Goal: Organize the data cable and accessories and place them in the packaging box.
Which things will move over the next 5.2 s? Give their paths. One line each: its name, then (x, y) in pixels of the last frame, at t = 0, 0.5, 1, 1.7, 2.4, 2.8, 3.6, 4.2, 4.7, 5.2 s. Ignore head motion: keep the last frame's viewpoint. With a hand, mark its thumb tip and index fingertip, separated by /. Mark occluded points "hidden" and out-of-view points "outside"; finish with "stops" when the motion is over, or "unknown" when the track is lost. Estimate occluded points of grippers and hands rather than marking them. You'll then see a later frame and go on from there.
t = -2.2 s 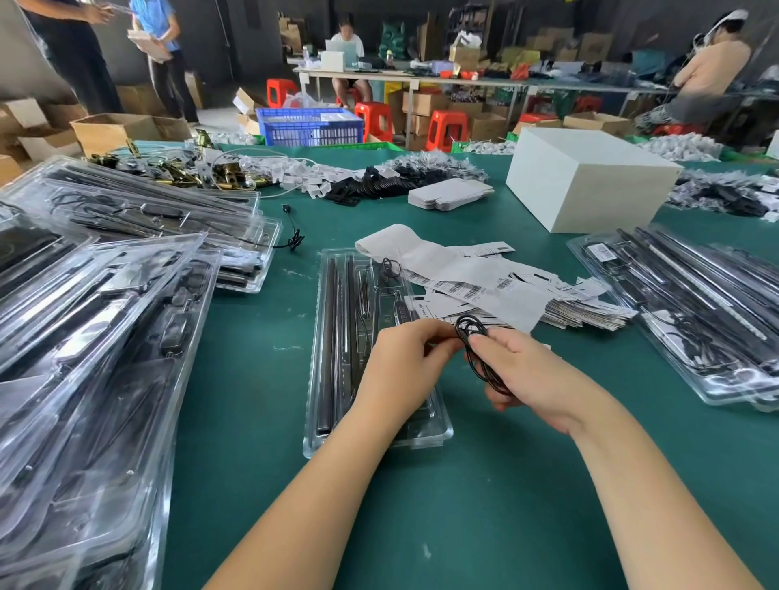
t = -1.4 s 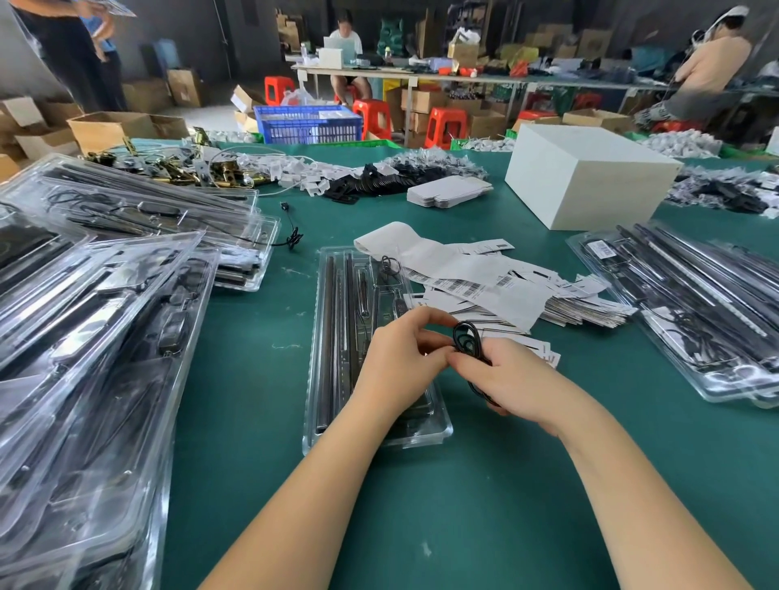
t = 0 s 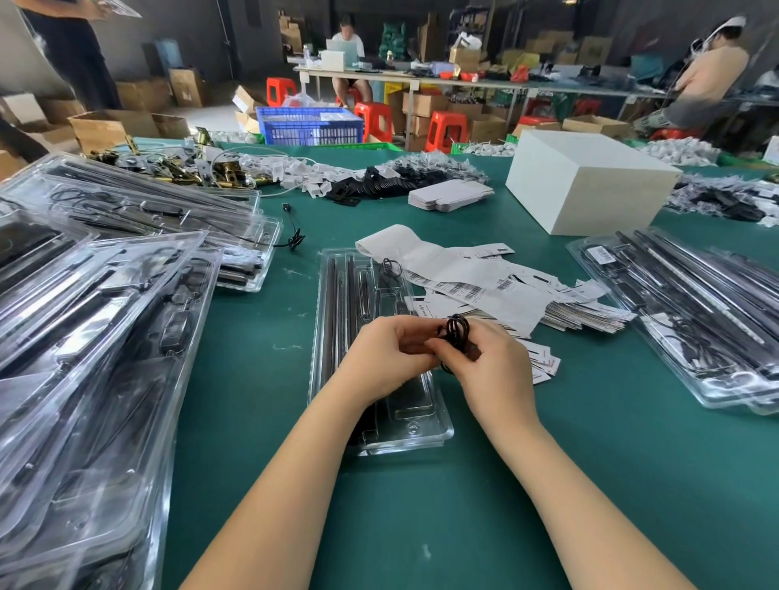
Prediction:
coiled black data cable: (455, 332) (463, 343) (476, 343) (465, 350) (422, 377) (417, 387) (413, 379) (415, 376) (413, 366) (412, 364)
clear plastic blister pack with black rods: (374, 347) (374, 347) (373, 338) (384, 320) stops
left hand: (430, 359)/(447, 323) (423, 350)/(418, 300) (468, 423)/(425, 353) (417, 367)/(414, 340) (404, 347)/(417, 354) (414, 363)/(421, 351) (421, 391)/(424, 350) (419, 391)/(420, 348) (423, 394)/(405, 345) (432, 408)/(398, 324)
right hand: (431, 338)/(444, 344) (432, 340)/(444, 350) (444, 335)/(461, 352) (442, 338)/(448, 338) (424, 379)/(412, 362) (432, 377)/(403, 371) (420, 361)/(424, 334) (428, 357)/(432, 341) (418, 385)/(419, 342) (407, 374)/(435, 326)

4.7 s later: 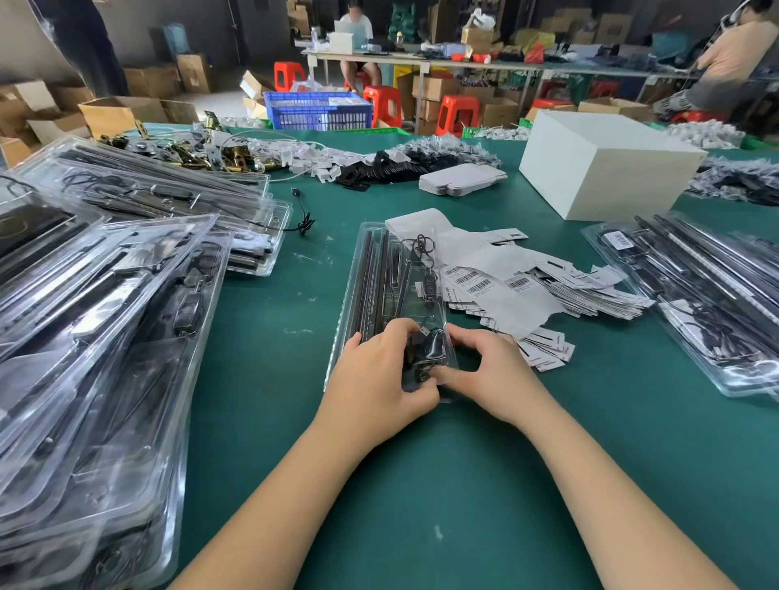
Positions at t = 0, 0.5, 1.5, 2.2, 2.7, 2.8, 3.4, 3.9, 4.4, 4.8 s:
clear plastic blister pack with black rods: (394, 304) (396, 305) (396, 304) (398, 304) (398, 304) (398, 304) (397, 304) (393, 289) stops
small white instruction card: hidden hidden hidden hidden hidden hidden hidden (519, 346) (484, 298) (464, 332)
left hand: (434, 379)/(416, 330) (443, 393)/(408, 309) (439, 394)/(416, 318) (447, 398)/(424, 347) (450, 401)/(426, 346) (450, 400)/(425, 347) (446, 399)/(424, 351) (441, 372)/(419, 334) (441, 362)/(418, 328) (430, 341)/(414, 327)
right hand: (428, 370)/(430, 327) (417, 359)/(446, 312) (434, 347)/(432, 325) (451, 337)/(440, 332) (501, 312)/(522, 295) (503, 307)/(520, 287) (565, 355)/(530, 321) (528, 340)/(515, 329) (493, 295)/(504, 272) (464, 332)/(470, 313)

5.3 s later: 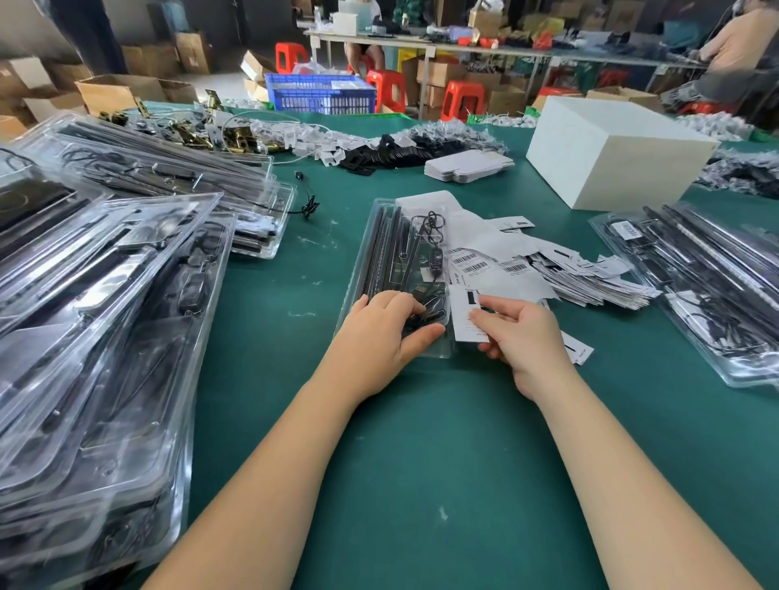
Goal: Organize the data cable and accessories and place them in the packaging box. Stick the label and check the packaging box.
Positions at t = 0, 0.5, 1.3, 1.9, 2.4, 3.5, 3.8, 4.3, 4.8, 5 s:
small white instruction card: (469, 314) (456, 312) (450, 316) (441, 309) (444, 308) (437, 307) stops
left hand: (436, 324)/(419, 311) (436, 327)/(419, 310) (439, 328)/(419, 313) (437, 328)/(418, 314) (438, 328)/(419, 314) (440, 331)/(418, 314) (441, 331)/(419, 315) (441, 333)/(418, 314) (449, 340)/(421, 315) (451, 340)/(425, 314)
right hand: (465, 312)/(470, 299) (458, 305)/(461, 289) (454, 308)/(452, 290) (438, 326)/(443, 285) (427, 334)/(455, 284) (433, 334)/(446, 278) (437, 331)/(450, 285) (428, 338)/(452, 280) (434, 337)/(450, 292) (440, 345)/(446, 300)

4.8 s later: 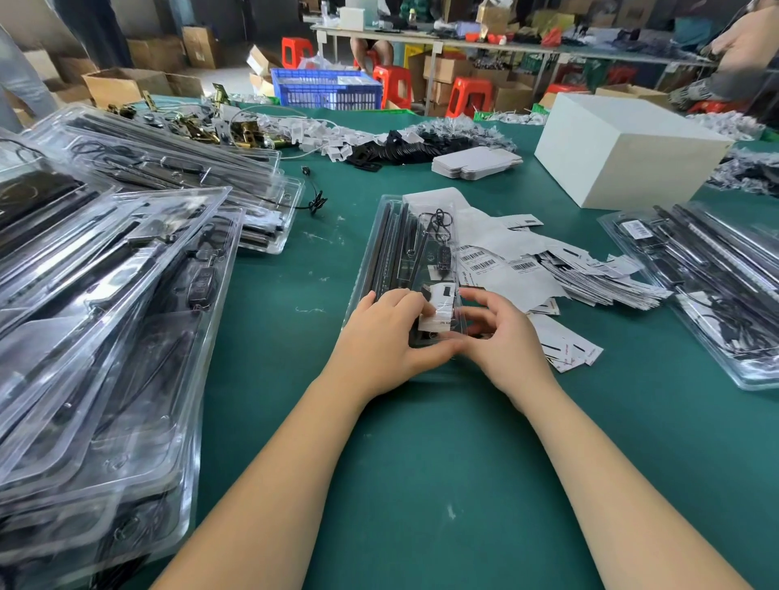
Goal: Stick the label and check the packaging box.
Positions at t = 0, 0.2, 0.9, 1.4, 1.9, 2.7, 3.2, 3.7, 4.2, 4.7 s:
clear plastic blister pack with black rods: (408, 273) (409, 272) (408, 271) (407, 270) (409, 273) (418, 263) (421, 264) (411, 265) (427, 267) (430, 267)
small white instruction card: (438, 308) (441, 308) (441, 312) (442, 312) (442, 316) (454, 305) (458, 307) (446, 303) (463, 301) (467, 294)
left hand: (457, 338)/(429, 313) (460, 339)/(433, 312) (456, 351)/(436, 316) (459, 347)/(436, 317) (463, 355)/(445, 295) (453, 353)/(445, 305) (456, 359)/(445, 311) (457, 348)/(422, 300) (432, 334)/(437, 335) (440, 314)/(435, 331)
right hand: (442, 335)/(459, 290) (448, 344)/(454, 298) (449, 306)/(452, 303) (444, 298)/(450, 287) (446, 301)/(454, 285) (425, 251)/(427, 255) (438, 259)/(435, 254) (447, 319)/(443, 326) (471, 317)/(470, 319) (456, 319)/(456, 352)

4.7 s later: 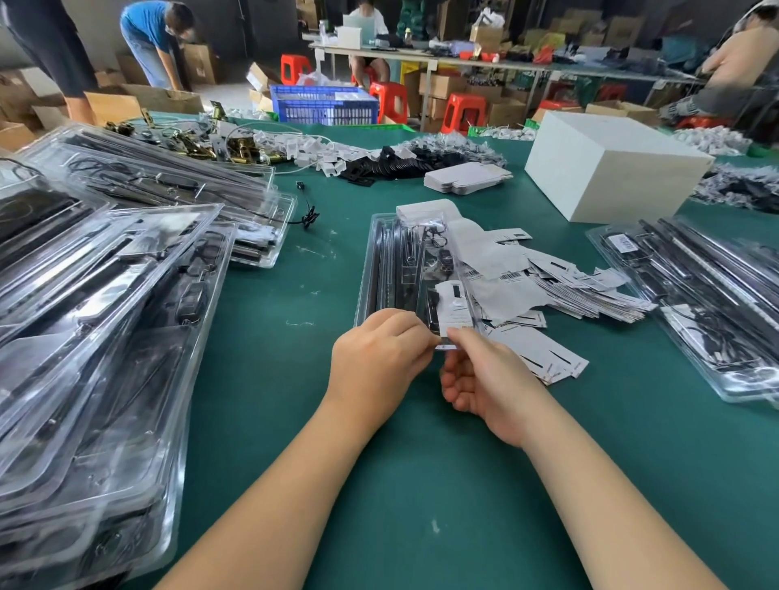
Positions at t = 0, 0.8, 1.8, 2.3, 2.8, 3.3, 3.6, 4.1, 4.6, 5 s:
small white instruction card: (453, 308) (454, 310) (442, 317) (443, 305) (443, 317) (443, 320) stops
left hand: (426, 328)/(422, 345) (428, 331)/(423, 345) (416, 337)/(437, 338) (429, 336)/(429, 344) (427, 366)/(424, 369) (437, 346)/(438, 346) (427, 353)/(435, 350) (442, 364)/(436, 362) (440, 367)/(441, 369) (410, 346)/(427, 319)
right hand: (442, 332)/(442, 365) (439, 339)/(431, 358) (475, 344)/(454, 355) (455, 345)/(459, 335) (459, 364)/(447, 355) (452, 354)/(442, 355) (454, 363)/(429, 354) (455, 356)/(445, 348) (443, 363)/(450, 318) (438, 363)/(447, 321)

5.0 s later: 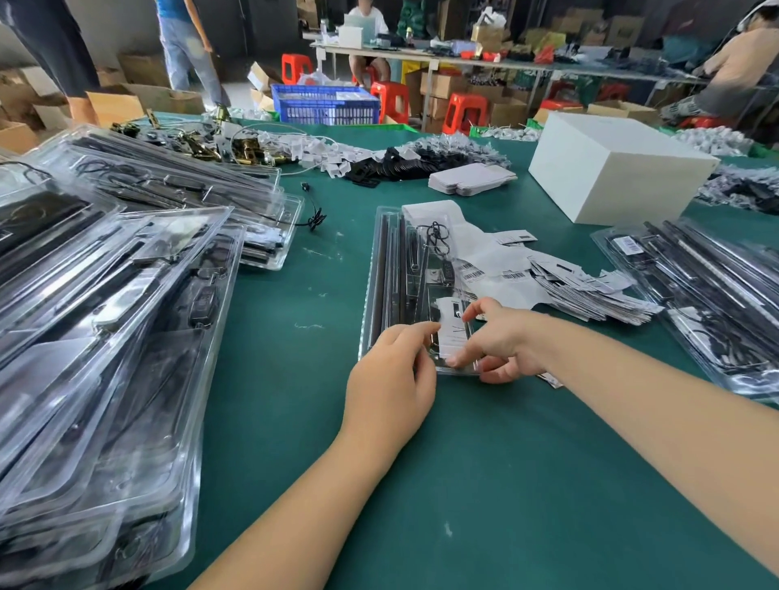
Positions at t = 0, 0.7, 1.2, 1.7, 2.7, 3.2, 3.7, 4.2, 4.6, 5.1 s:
coiled black data cable: hidden hidden hidden hidden (505, 342) (532, 356) stops
clear plastic blister pack with black rods: (417, 287) (418, 285) (420, 286) (427, 292) (429, 327) (433, 338) stops
small white instruction card: (453, 327) (449, 327) (454, 316) (477, 312) (491, 342) (525, 357) stops
white strip of barcode labels: (480, 252) (480, 252) (480, 252) (480, 252) (480, 252) (480, 252) (473, 243) (459, 227) (425, 276) (433, 264)
left hand: (420, 349)/(436, 322) (412, 347)/(432, 321) (371, 339)/(378, 306) (389, 339)/(403, 323) (334, 307)/(337, 313) (378, 327)/(295, 270) (452, 375)/(448, 337) (444, 336)/(407, 283) (421, 347)/(416, 319) (407, 322)/(359, 263)
right hand: (446, 365)/(455, 323) (448, 365)/(462, 317) (460, 337)/(470, 316) (481, 336)/(482, 318) (583, 356)/(548, 329) (607, 381)/(540, 339) (556, 283)/(516, 266) (506, 249)/(506, 251) (437, 334)/(429, 326) (485, 218)/(491, 220)

